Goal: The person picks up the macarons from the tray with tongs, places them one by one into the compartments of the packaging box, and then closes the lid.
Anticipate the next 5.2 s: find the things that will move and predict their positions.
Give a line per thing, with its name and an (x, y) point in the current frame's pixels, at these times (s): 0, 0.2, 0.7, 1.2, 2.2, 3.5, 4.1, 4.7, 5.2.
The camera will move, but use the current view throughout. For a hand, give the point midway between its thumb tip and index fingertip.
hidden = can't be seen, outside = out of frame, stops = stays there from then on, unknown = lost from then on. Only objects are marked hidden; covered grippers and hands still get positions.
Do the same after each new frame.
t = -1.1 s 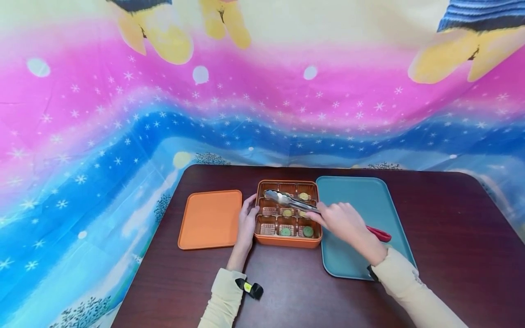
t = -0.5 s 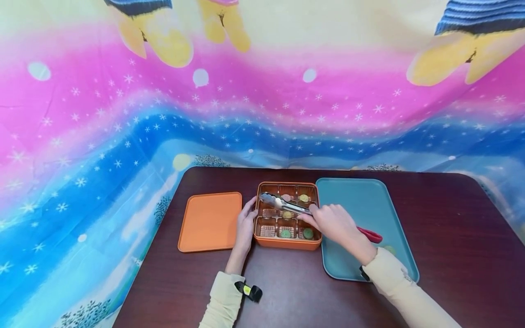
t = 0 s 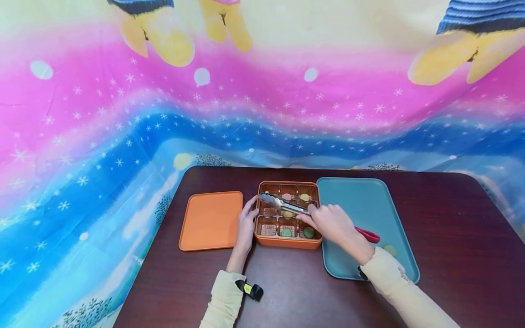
red-handled metal tongs: (314, 214) (314, 215) (315, 212) (346, 209) (418, 220) (448, 259) (451, 268) (448, 271) (442, 268)
right hand: (310, 221) (310, 221) (310, 218) (341, 211) (411, 221) (442, 266) (444, 276) (446, 280) (443, 277)

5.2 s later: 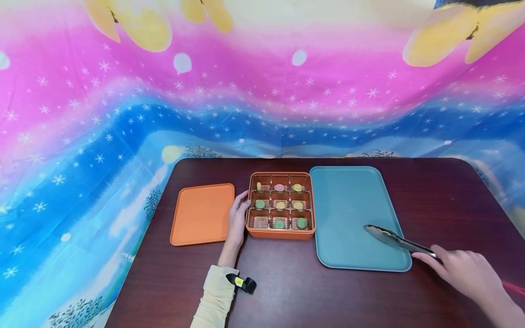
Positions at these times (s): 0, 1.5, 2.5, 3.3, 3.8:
red-handled metal tongs: (435, 255) (411, 235) (346, 212) (316, 213) (314, 213)
green macaron: (381, 233) (356, 209) (293, 199) (267, 204) (263, 206)
right hand: (435, 264) (409, 242) (341, 221) (312, 220) (307, 220)

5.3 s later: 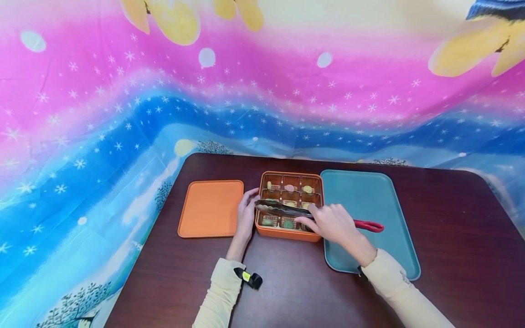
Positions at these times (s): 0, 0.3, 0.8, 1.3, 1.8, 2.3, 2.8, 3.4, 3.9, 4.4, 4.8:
red-handled metal tongs: (317, 216) (320, 212) (355, 214) (388, 218) (424, 230) (446, 239) (457, 246) (458, 248) (459, 250) (462, 259) (462, 259)
left hand: (261, 193) (261, 194) (261, 193) (261, 193) (262, 193) (261, 193) (261, 194) (261, 193) (261, 194) (243, 193) (207, 195)
right hand: (310, 222) (317, 218) (350, 216) (381, 222) (415, 230) (443, 239) (454, 247) (454, 251) (454, 251) (427, 216) (374, 191)

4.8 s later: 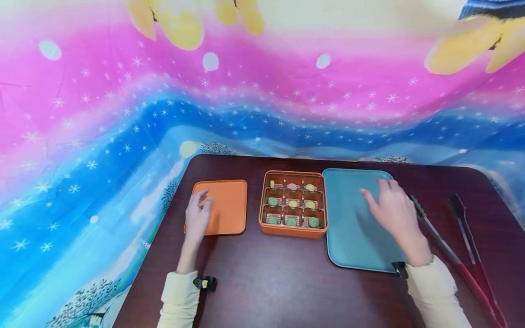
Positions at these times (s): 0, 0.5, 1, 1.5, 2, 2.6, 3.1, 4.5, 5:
orange square lid: (217, 207) (217, 207) (217, 207) (217, 207) (216, 207) (207, 207) (222, 194) (297, 179) (299, 169)
left hand: (212, 194) (181, 198) (181, 206) (184, 210) (184, 210) (180, 211) (189, 199) (264, 179) (264, 175)
right hand: (375, 187) (313, 183) (259, 193) (242, 199) (239, 201) (239, 204) (255, 193) (334, 182) (337, 174)

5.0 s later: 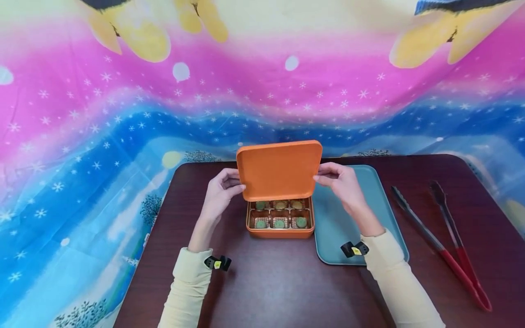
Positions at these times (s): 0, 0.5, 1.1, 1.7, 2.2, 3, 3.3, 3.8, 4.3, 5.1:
orange square lid: (279, 171) (276, 179) (278, 184) (280, 194) (280, 198) (280, 199) (280, 200) (280, 201) (280, 201) hidden
left hand: (246, 180) (244, 177) (241, 173) (251, 184) (252, 188) (252, 190) (255, 190) stops
right hand: (318, 173) (318, 170) (315, 174) (313, 187) (312, 189) (310, 192) (311, 193) (310, 194) (309, 197) unknown

